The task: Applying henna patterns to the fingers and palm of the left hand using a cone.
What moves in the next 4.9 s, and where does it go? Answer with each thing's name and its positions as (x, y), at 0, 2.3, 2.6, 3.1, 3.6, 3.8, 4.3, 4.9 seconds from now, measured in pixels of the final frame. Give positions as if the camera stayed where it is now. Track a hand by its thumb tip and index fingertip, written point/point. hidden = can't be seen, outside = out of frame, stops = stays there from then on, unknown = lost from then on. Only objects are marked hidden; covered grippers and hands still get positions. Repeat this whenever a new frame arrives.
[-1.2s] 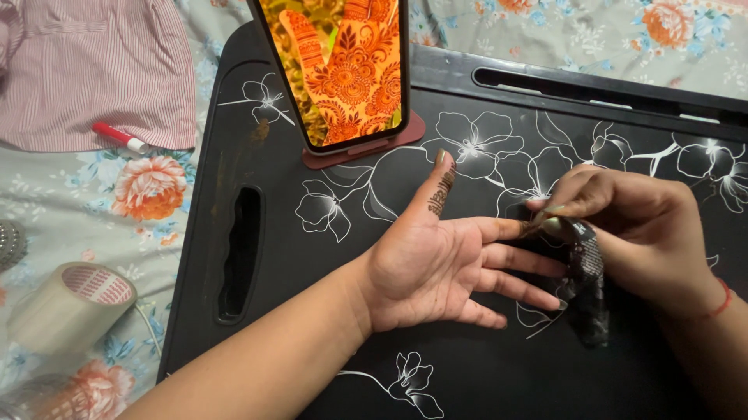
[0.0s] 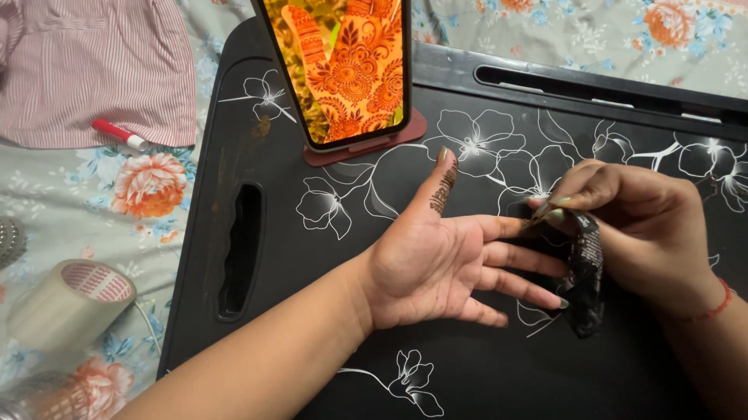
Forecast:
silver patterned henna cone: (584, 254) hidden outside outside (694, 302) (645, 286) (634, 283) (621, 282)
left hand: (442, 147)/(551, 230) (514, 214)/(609, 218) (470, 283)/(555, 236) (458, 265)/(550, 221) (444, 234)/(533, 196) (445, 232)/(539, 192) (450, 236)/(535, 194) (451, 240)/(540, 197)
right hand: (563, 215)/(574, 220) outside outside (742, 282)/(694, 253) (607, 241)/(614, 208) (599, 248)/(602, 213) (589, 244)/(593, 223) (582, 241)/(588, 224)

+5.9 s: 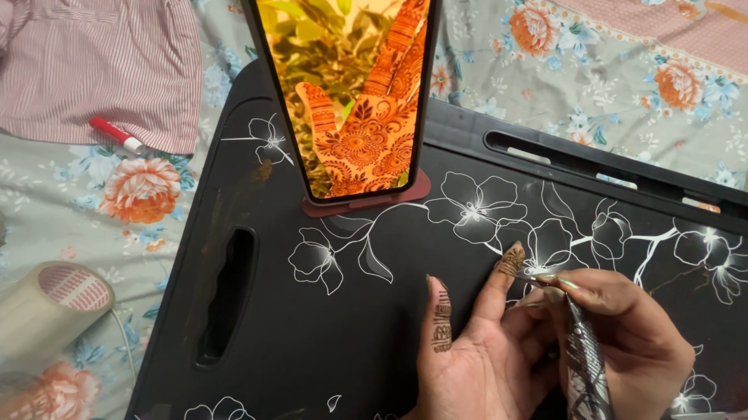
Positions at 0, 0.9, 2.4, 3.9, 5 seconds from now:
silver patterned henna cone: (582, 352) (588, 349) (613, 370) (571, 361) (573, 361)
left hand: (426, 280)/(517, 250) (423, 279)/(515, 246) (436, 286)/(529, 256) stops
right hand: (554, 299)/(564, 291) (557, 300)/(570, 292) (566, 312)/(573, 295) (544, 324)/(561, 306) (547, 321)/(562, 308)

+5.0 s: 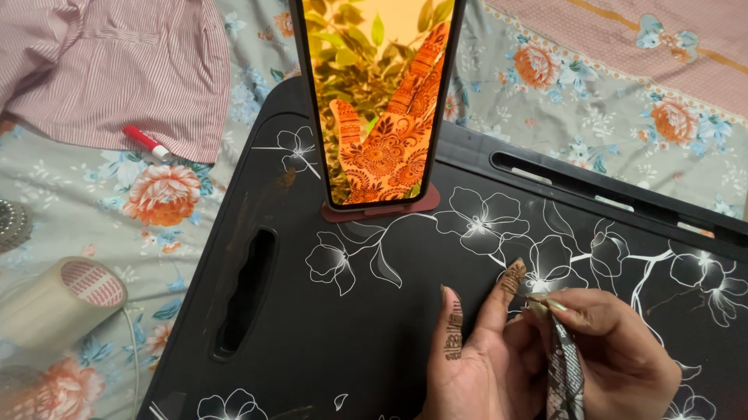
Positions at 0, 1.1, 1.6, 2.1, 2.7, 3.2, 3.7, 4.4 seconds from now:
right hand: (541, 325)/(554, 312) (544, 319)/(560, 313) (545, 319)/(561, 312) (546, 318)/(562, 314) (547, 319)/(563, 313) (549, 317)/(565, 312) (553, 313)/(566, 315) (555, 311)/(567, 317)

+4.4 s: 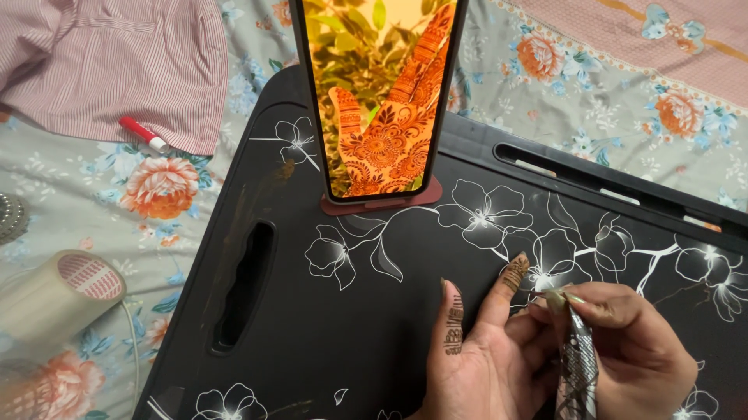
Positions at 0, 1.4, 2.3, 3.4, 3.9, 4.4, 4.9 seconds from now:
silver patterned henna cone: (579, 354) (712, 373) outside outside (609, 405) (595, 383) (584, 379)
left hand: (439, 285)/(523, 260) (446, 295)/(531, 269) (451, 308)/(532, 284) (475, 278)/(562, 290) (458, 267)/(567, 289) (458, 259)/(563, 284) (461, 259)/(560, 280)
right hand: (559, 308)/(571, 314) (639, 302)/(651, 294) outside/(630, 360) (650, 408)/(658, 376) (580, 374)/(582, 344) (555, 362)/(567, 325) (555, 345)/(568, 322)

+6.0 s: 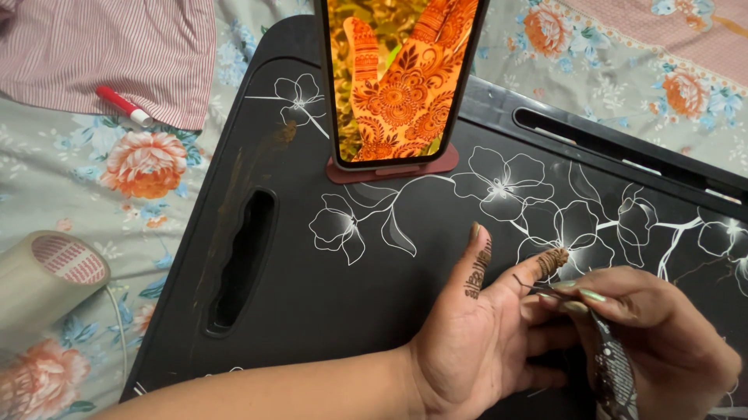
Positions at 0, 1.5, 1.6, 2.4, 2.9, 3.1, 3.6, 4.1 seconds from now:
right hand: (583, 302)/(570, 281) (592, 342)/(587, 304) (593, 332)/(592, 296) (576, 314)/(590, 277) (574, 315)/(575, 285) (587, 306)/(590, 279) (565, 323)/(588, 290) (606, 304)/(575, 292)

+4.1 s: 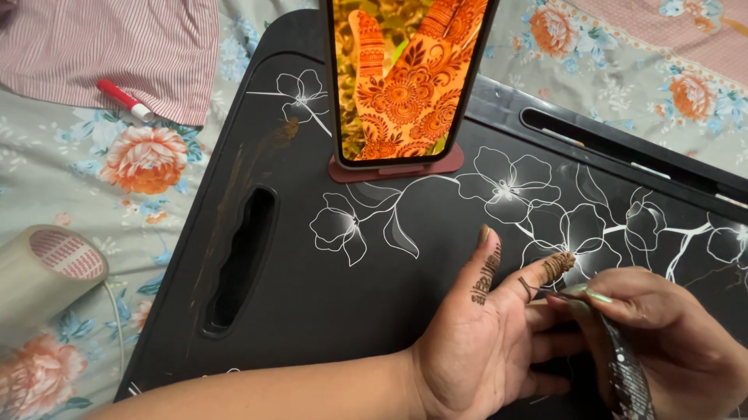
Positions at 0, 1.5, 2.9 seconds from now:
silver patterned henna cone: (621, 356) (625, 362) outside
left hand: (481, 230)/(585, 261) (482, 225)/(581, 257) (497, 243)/(585, 273)
right hand: (612, 308)/(580, 296) (589, 336)/(599, 311) outside/(712, 339)

